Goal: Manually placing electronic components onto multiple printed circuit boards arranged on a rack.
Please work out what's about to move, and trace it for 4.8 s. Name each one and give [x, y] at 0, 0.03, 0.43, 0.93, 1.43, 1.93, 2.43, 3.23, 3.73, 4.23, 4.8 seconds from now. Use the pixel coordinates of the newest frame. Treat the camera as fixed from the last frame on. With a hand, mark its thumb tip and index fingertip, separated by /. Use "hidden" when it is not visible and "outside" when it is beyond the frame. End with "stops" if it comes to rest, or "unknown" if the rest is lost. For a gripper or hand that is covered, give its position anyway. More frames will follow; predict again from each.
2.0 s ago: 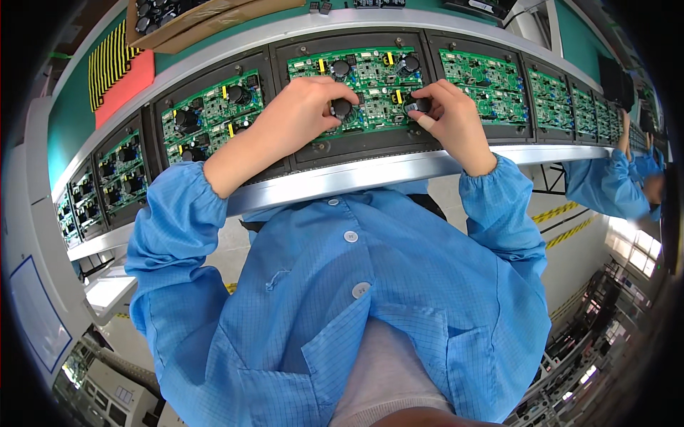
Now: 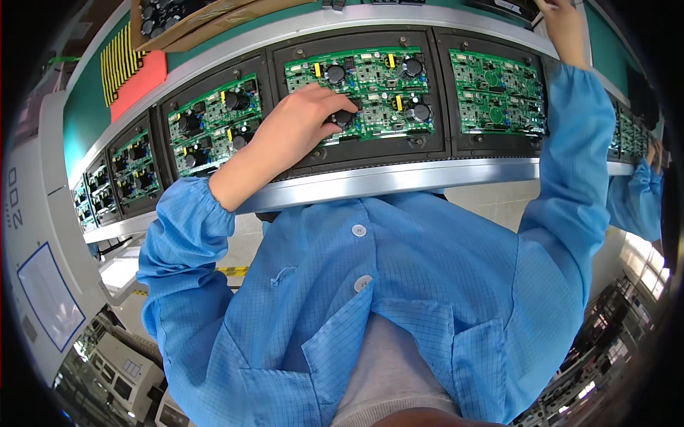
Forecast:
left hand: [333, 132]/[351, 110] [334, 132]/[352, 110] [321, 138]/[344, 119] outside outside outside [501, 53]/[518, 54] [456, 101]/[469, 102] [464, 103]/[467, 101] outside outside
right hand: [541, 3]/outside [553, 16]/[554, 12] [549, 100]/[551, 92] [534, 122]/[540, 116] [528, 116]/[533, 112] [530, 118]/[537, 113] [525, 121]/[530, 114] [511, 126]/[521, 126] [515, 128]/[525, 129] [489, 49]/[492, 40] outside

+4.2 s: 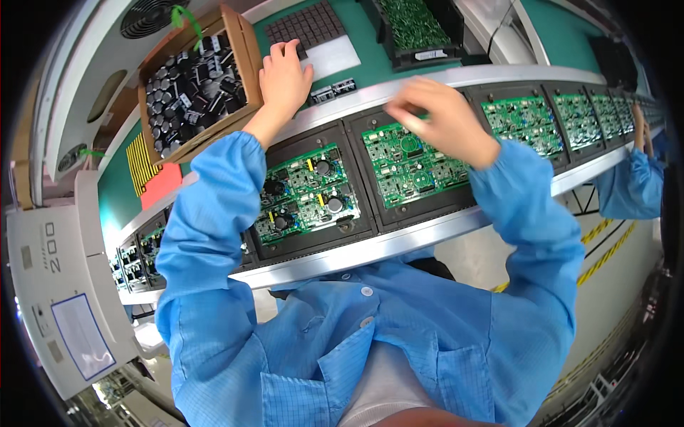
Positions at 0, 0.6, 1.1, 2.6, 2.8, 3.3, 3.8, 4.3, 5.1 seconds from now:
left hand: [306, 67]/[296, 42] [285, 64]/[288, 53] [286, 66]/[287, 56] [403, 127]/[408, 117] [406, 126]/[409, 116] [422, 161]/[429, 151] [417, 162]/[416, 162] [414, 169]/[414, 170] [158, 194]/[156, 185]
right hand: [397, 117]/[397, 106] [303, 59]/[297, 57] [305, 60]/[300, 43] [463, 114]/[458, 102] [464, 118]/[460, 105] [463, 118]/[457, 105] [474, 121]/[468, 104] [480, 152]/[477, 143] [474, 122]/[466, 115]

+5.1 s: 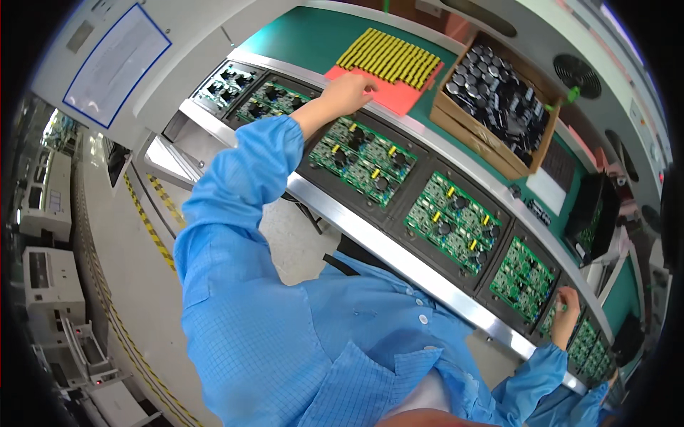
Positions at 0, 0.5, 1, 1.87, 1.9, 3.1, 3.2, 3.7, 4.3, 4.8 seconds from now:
small yellow transformer: hidden hidden hidden hidden hidden [471, 210] [474, 212] [469, 224] [462, 240] [465, 240]
small yellow transformer: hidden hidden hidden [452, 169] [464, 176] [503, 241] stops
small yellow transformer: hidden hidden hidden [460, 176] [471, 184] [507, 246] [507, 245] [505, 262] [496, 261] [496, 261]
left hand: [371, 96]/[374, 89] [398, 79]/[399, 76] [392, 84]/[392, 76] [337, 56]/[340, 48] [337, 54]/[340, 46] [466, 216]/[473, 212] [467, 217]/[474, 213] [469, 214]/[472, 213] [452, 242]/[461, 242] [454, 241]/[462, 240]
right hand: [559, 295]/[561, 290] [397, 95]/[394, 85] [402, 84]/[402, 76] [442, 177]/[452, 165] [458, 184]/[470, 174] [502, 247]/[507, 236] [500, 246]/[506, 235] [497, 271]/[506, 255] [494, 268]/[501, 260] [535, 260]/[539, 252]

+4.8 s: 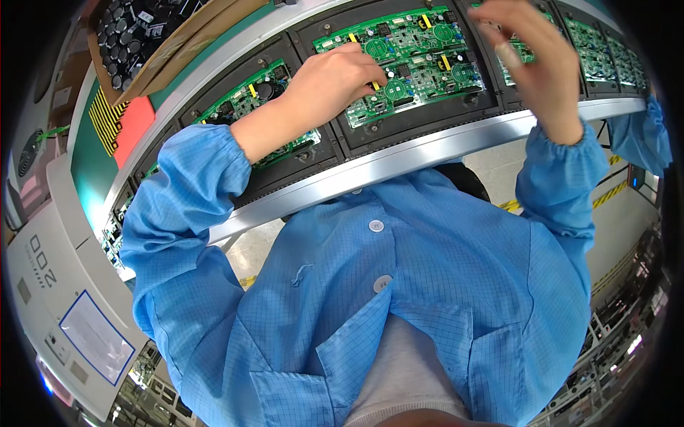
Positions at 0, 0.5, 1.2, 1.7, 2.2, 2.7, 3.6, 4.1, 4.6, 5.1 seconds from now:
black cylindrical capacitor: hidden hidden [234, 4] [371, 49] [365, 57] [376, 46] hidden hidden [360, 48] [360, 48]
black cylindrical capacitor: hidden hidden hidden [458, 31] [444, 32] [444, 29] [439, 30] stops
black cylindrical capacitor: hidden hidden hidden hidden hidden hidden hidden outside outside [470, 29]
left hand: [370, 95]/[377, 83] [217, 24]/[224, 4] [243, 20]/outside [379, 63]/[374, 35] [367, 70]/[370, 45] [366, 55]/[375, 34] [378, 48]/[387, 34] [381, 44]/[385, 30] [192, 15]/outside outside
right hand: [487, 23]/[480, 6] outside unknown

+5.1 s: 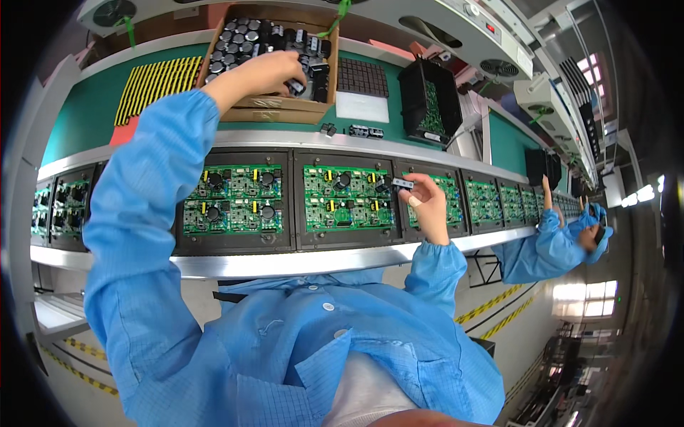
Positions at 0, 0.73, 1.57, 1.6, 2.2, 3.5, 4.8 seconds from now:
black cylindrical capacitor: [403, 184] [389, 208] stops
black cylindrical capacitor: [295, 86] [343, 198] [343, 205] [344, 205] [344, 209] hidden hidden
left hand: [284, 92]/[302, 80] [340, 211]/[347, 191] [338, 219]/[349, 208] [337, 216]/[348, 207] [342, 220]/[348, 203] [348, 221]/[353, 215] [356, 218]/[360, 213]
right hand: [402, 193]/[406, 177] [391, 220]/[392, 205] [408, 218]/[409, 210] [409, 220]/[410, 212] [412, 219]/[416, 214] [415, 223]/[416, 217] [434, 105]/[431, 100]

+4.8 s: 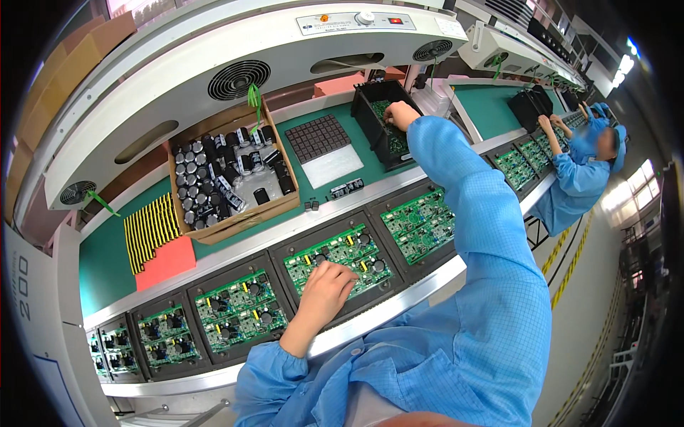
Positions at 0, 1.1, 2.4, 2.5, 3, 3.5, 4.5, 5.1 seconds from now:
left hand: [353, 284]/[354, 279] [356, 285]/[357, 280] [388, 184]/[393, 177] [397, 153]/[401, 147] [401, 134]/[397, 136] [412, 126]/[409, 126] [401, 243]/[405, 241] [399, 246]/[405, 244]
right hand: [389, 120]/[384, 117] [395, 113]/[387, 112] [484, 203]/[476, 192] [479, 198]/[470, 188] [459, 211]/[456, 207] [448, 226]/[449, 220] [442, 223]/[445, 221] [442, 223]/[444, 219]

